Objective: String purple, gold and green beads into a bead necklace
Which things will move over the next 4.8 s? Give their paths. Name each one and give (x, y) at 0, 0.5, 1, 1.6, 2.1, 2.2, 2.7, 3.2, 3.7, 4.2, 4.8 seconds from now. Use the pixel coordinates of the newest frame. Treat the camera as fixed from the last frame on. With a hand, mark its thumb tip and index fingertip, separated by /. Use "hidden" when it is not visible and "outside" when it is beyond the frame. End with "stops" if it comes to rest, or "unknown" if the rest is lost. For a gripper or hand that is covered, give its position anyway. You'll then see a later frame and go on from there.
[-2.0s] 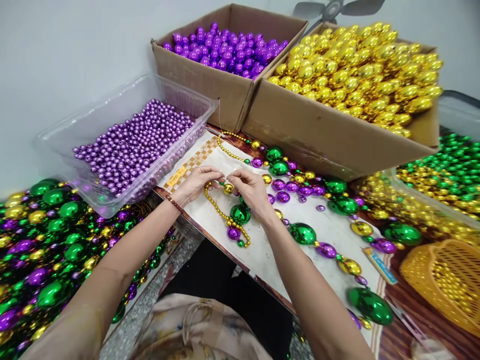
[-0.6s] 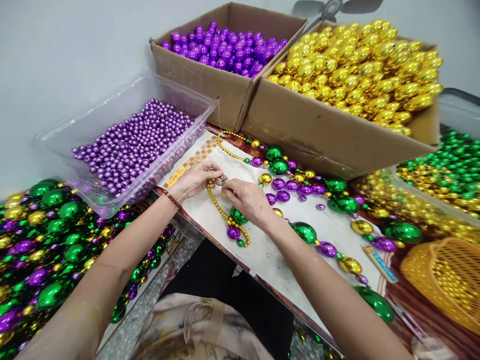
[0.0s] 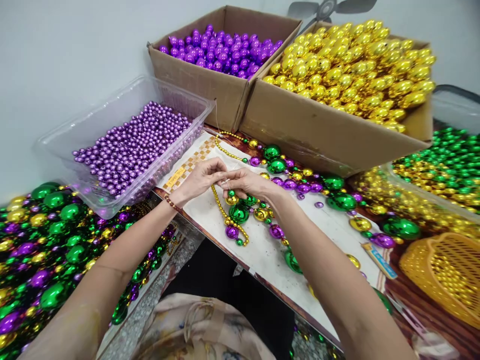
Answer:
purple, gold and green bead necklace: (275, 230) (276, 232) (282, 236) (300, 252) hidden hidden hidden hidden (384, 310) outside hidden
left hand: (232, 173)/(225, 176) (216, 155)/(210, 161) (225, 175)/(225, 174) (259, 149)/(252, 163) unknown
right hand: (220, 186)/(217, 187) (241, 186)/(242, 194) (257, 186)/(258, 193) (303, 194)/(290, 200) unknown

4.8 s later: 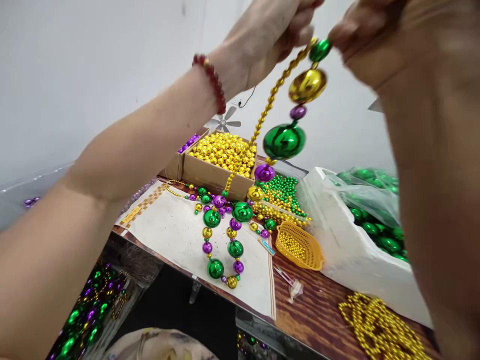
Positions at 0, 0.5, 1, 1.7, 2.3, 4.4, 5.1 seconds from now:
purple, gold and green bead necklace: (239, 214) (255, 199) (277, 192) (251, 227) (248, 245) (333, 182) (252, 234)

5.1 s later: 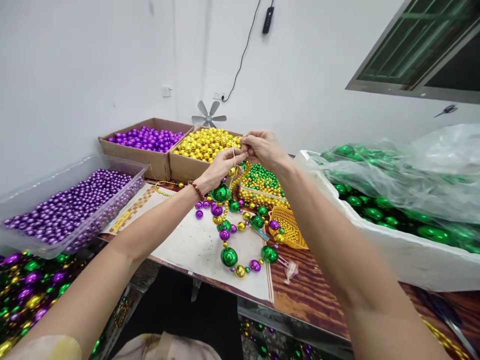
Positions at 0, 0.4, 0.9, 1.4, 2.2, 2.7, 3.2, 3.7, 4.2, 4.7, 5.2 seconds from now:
purple, gold and green bead necklace: (236, 220) (223, 223) (212, 232) (225, 232) (217, 227) (212, 235) (211, 234) (215, 230) stops
left hand: (252, 156)/(245, 160) (219, 172)/(215, 173) (211, 178)/(207, 181) (215, 190)/(209, 191) (186, 204)/(181, 206) (184, 207)/(179, 210) (183, 209)/(178, 214) (180, 209)/(176, 211) (185, 213)/(179, 213) (181, 213)/(177, 212) (184, 208)/(178, 209)
right hand: (238, 141)/(246, 143) (216, 156)/(217, 156) (213, 202)/(212, 202) (214, 194)/(211, 195) (191, 235)/(188, 220) (218, 225)/(214, 224) (183, 213)/(183, 220) (192, 219)/(188, 223) (185, 197)/(181, 195) (186, 219)/(183, 224) (184, 208)/(183, 207)

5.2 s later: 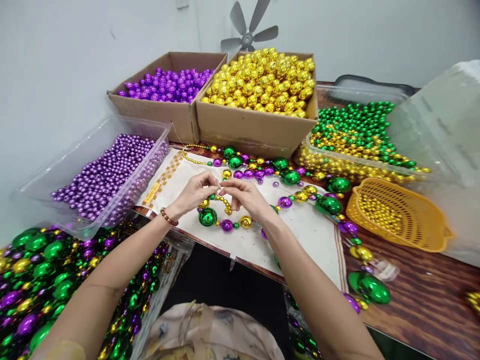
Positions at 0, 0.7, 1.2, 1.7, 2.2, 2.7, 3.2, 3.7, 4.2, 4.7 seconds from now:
left hand: (223, 188)/(215, 189) (219, 184)/(213, 185) (224, 183)/(216, 185) (220, 176)/(210, 178) (226, 185)/(222, 181) (227, 185)/(219, 184) (224, 189)/(218, 187) (224, 182)/(217, 185) (224, 180)/(216, 181) (228, 178)/(217, 179)
right hand: (223, 188)/(220, 184) (256, 188)/(252, 182) (233, 189)/(240, 196) (245, 178)/(250, 187) (245, 175)/(246, 180) (228, 173)/(222, 170) (229, 199)/(225, 203) (222, 186)/(219, 186) (243, 189)/(244, 190) (252, 191)/(258, 192)

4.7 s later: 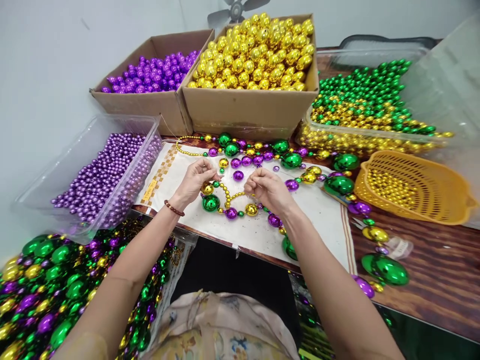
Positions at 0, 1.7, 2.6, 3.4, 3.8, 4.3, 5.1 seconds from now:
pink thread snips: (359, 224) (448, 234) (209, 200) (314, 199) hidden hidden hidden
left hand: (221, 170)/(211, 172) (220, 180)/(211, 181) (213, 182)/(206, 185) (202, 176)/(196, 177) (197, 175)/(190, 176) (190, 253)/(185, 256) (203, 196)/(194, 201)
right hand: (249, 180)/(255, 181) (430, 243)/(404, 219) (217, 203)/(223, 206) (324, 206)/(317, 202) unknown

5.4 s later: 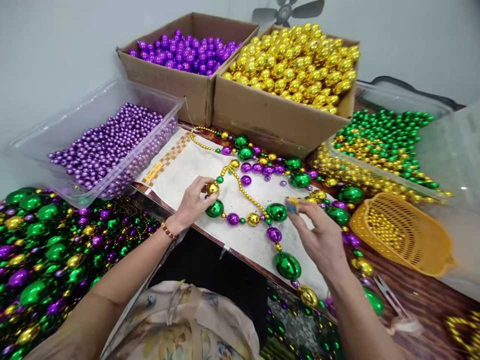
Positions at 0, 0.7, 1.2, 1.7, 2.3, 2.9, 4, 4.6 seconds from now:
purple, gold and green bead necklace: (275, 226) (287, 223) (281, 227) (278, 228) (275, 229) (273, 231) (275, 230) (278, 229)
blue and orange lighter: (293, 207) (252, 189) (267, 179) (262, 176) hidden hidden (347, 243) (364, 257)
left hand: (216, 192)/(217, 184) (225, 181)/(232, 171) (226, 173)/(234, 169) (225, 169)/(233, 167) (224, 168)/(232, 169) (226, 168)/(233, 170) (240, 172)/(244, 165) (265, 169)/(265, 160)
right hand: (290, 213)/(286, 212) (245, 195)/(241, 196) (256, 187)/(254, 184) (256, 166)/(250, 183) (244, 158)/(249, 181) (244, 159)/(247, 180) (341, 237)/(342, 240) (279, 204)/(277, 192)

